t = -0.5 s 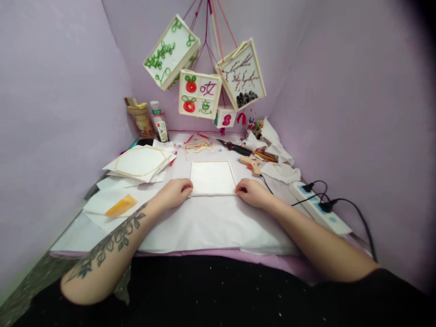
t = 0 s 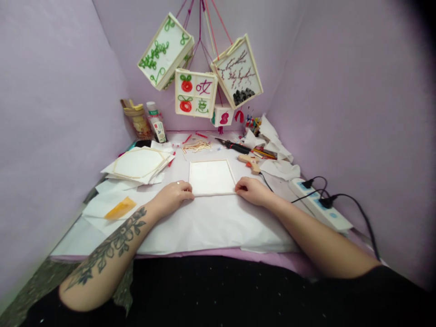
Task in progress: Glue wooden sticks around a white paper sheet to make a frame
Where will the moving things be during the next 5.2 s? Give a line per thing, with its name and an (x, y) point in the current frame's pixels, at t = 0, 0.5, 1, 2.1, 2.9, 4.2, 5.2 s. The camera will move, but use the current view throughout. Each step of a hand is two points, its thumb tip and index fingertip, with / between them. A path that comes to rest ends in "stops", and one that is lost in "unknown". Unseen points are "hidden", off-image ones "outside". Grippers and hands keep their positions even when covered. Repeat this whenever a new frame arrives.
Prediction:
left hand: (190, 196)/(194, 200) (188, 196)/(191, 200) (191, 196)/(187, 190) (189, 198)/(188, 194) (189, 197)/(187, 195) (201, 183)/(204, 185) (210, 191)/(211, 193)
right hand: (240, 191)/(236, 193) (240, 192)/(237, 194) (241, 192)/(237, 194) (243, 195)/(241, 194) (233, 186)/(230, 186) (317, 242)/(308, 236) (219, 191)/(217, 193)

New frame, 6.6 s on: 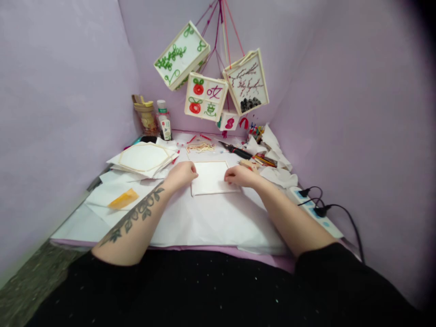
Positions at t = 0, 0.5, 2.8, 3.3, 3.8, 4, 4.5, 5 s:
white paper sheet with wooden stick frame: (212, 178) (213, 177) (213, 191) stops
left hand: (196, 176)/(195, 176) (193, 178)/(188, 166) (192, 176)/(190, 175) (215, 172)/(219, 169) (222, 167)/(223, 169) stops
right hand: (230, 181)/(228, 183) (231, 177)/(235, 181) (247, 166)/(247, 169) (242, 170)/(245, 171) (238, 168)/(241, 174) stops

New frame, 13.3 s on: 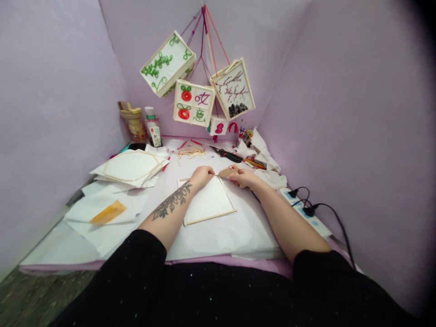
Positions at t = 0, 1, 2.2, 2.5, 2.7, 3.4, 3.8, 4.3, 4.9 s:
beige hot glue gun: (231, 172) (234, 168) (222, 173) (222, 173) (224, 173) (228, 173) stops
left hand: (211, 176)/(215, 176) (204, 177)/(209, 172) (189, 178)/(192, 180) stops
right hand: (229, 177)/(232, 180) (230, 173)/(231, 175) (217, 179)/(218, 178) (218, 178)/(219, 179) (218, 179)/(221, 180) (223, 179)/(226, 180) stops

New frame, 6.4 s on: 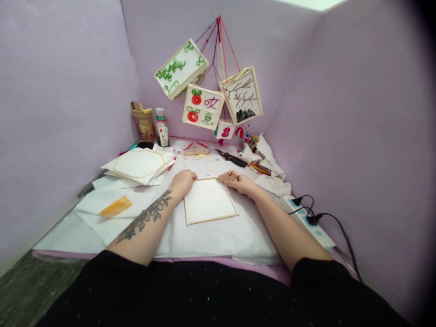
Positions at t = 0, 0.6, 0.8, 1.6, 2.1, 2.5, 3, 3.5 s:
yellow plastic packet: (115, 207) (115, 207) (115, 207) (115, 207) (115, 207) (114, 209) (123, 203) (126, 200)
left hand: (194, 179)/(196, 181) (194, 179)/(197, 181) (194, 179)/(197, 181) (193, 179)/(196, 178) (126, 196)/(130, 185) (112, 219)/(106, 207) (116, 207)/(110, 198) (126, 204)/(116, 199)

